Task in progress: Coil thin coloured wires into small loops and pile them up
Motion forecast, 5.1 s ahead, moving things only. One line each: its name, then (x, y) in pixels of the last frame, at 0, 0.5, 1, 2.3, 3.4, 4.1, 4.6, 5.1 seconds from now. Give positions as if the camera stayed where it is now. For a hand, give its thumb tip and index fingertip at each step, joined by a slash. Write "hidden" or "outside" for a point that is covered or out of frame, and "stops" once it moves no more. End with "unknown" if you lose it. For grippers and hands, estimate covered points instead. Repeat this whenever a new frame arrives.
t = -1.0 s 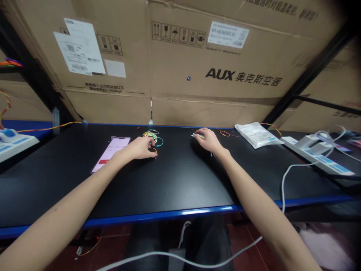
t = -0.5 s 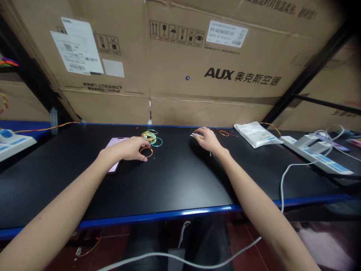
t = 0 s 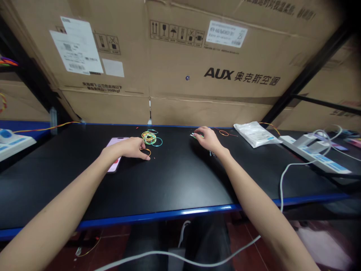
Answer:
orange wire loop: (147, 152) (149, 135) hidden hidden hidden hidden hidden hidden
teal wire loop: (157, 142) (157, 142) (157, 142) (162, 142) (164, 148) (150, 138) (149, 140) (162, 139)
left hand: (149, 159)/(144, 151) (153, 138)/(151, 128) (153, 137)/(151, 129) (161, 149)/(164, 148) (165, 151)/(171, 146) (147, 130)/(150, 127) (145, 128)/(143, 126) (158, 140)/(159, 137)
right hand: (195, 135)/(193, 135) (193, 136)/(192, 135) (187, 139)/(185, 134) (194, 135)/(193, 134) (193, 136)/(192, 135) (193, 136)/(191, 135) (193, 137)/(191, 136) (197, 134)/(195, 133)

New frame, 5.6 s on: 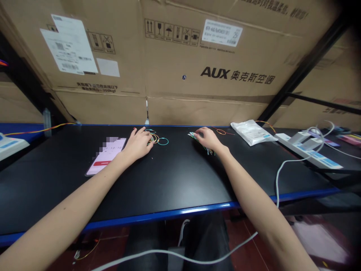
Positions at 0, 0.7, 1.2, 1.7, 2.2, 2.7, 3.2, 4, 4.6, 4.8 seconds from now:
thin green wire: hidden hidden hidden hidden hidden hidden hidden (182, 142) (169, 147) (169, 142)
left hand: (153, 143)/(153, 143) (153, 141)/(151, 137) (158, 144)/(159, 146) (147, 132)/(148, 132) (149, 139)/(146, 140) (163, 149)/(163, 147) (163, 150)/(157, 147) (176, 166)/(176, 156) (167, 149)/(169, 149) (165, 145)/(165, 146)
right hand: (195, 135)/(194, 136) (190, 138)/(189, 137) (190, 138)/(188, 137) (189, 139)/(188, 138) (190, 138)/(189, 137) (195, 134)/(195, 133) (195, 136)/(196, 137) (187, 142)/(185, 144) (173, 146)/(170, 148) (176, 144)/(173, 143)

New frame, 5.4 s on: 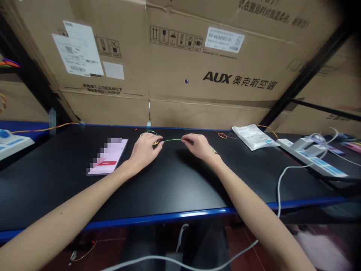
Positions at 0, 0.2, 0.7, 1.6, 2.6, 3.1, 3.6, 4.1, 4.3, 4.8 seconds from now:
thin green wire: (172, 140) (172, 139) (173, 138) (168, 135) (170, 142) (175, 147) (175, 146) (175, 142) (178, 146) (173, 148)
left hand: (162, 143)/(163, 141) (163, 143)/(164, 141) (161, 142)/(162, 142) (151, 126)/(152, 128) (158, 132)/(162, 130) (169, 140)/(173, 142) (168, 139)/(172, 142) (165, 138)/(170, 141) (169, 142)/(174, 146) (170, 151)/(171, 156)
right hand: (183, 141)/(180, 142) (184, 140)/(180, 141) (185, 139)/(183, 140) (180, 145)/(178, 140) (182, 133)/(177, 136) (184, 131)/(178, 134) (188, 129)/(183, 133) (189, 132)/(181, 130) (188, 132)/(181, 130) (178, 147)/(173, 141)

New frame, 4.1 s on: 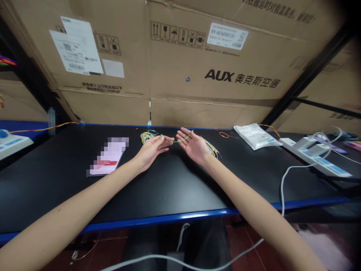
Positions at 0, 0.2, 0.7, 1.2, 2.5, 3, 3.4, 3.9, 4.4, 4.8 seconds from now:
thin green wire: (177, 142) (180, 146) (174, 148) (176, 151) stops
left hand: (166, 137)/(171, 140) (171, 142)/(176, 146) (172, 150)/(172, 155) (177, 155)/(179, 159) (166, 140)/(169, 143) (166, 146)/(166, 148) (167, 147)/(169, 145) (167, 149)/(170, 148) (166, 146)/(168, 144) (167, 148)/(169, 147)
right hand: (191, 131)/(183, 129) (190, 131)/(182, 129) (180, 146)/(174, 141) (178, 146)/(176, 147) (179, 144)/(172, 135) (180, 142)/(175, 132) (178, 143)/(171, 136) (180, 141)/(174, 134) (181, 142)/(171, 138) (180, 144)/(170, 142)

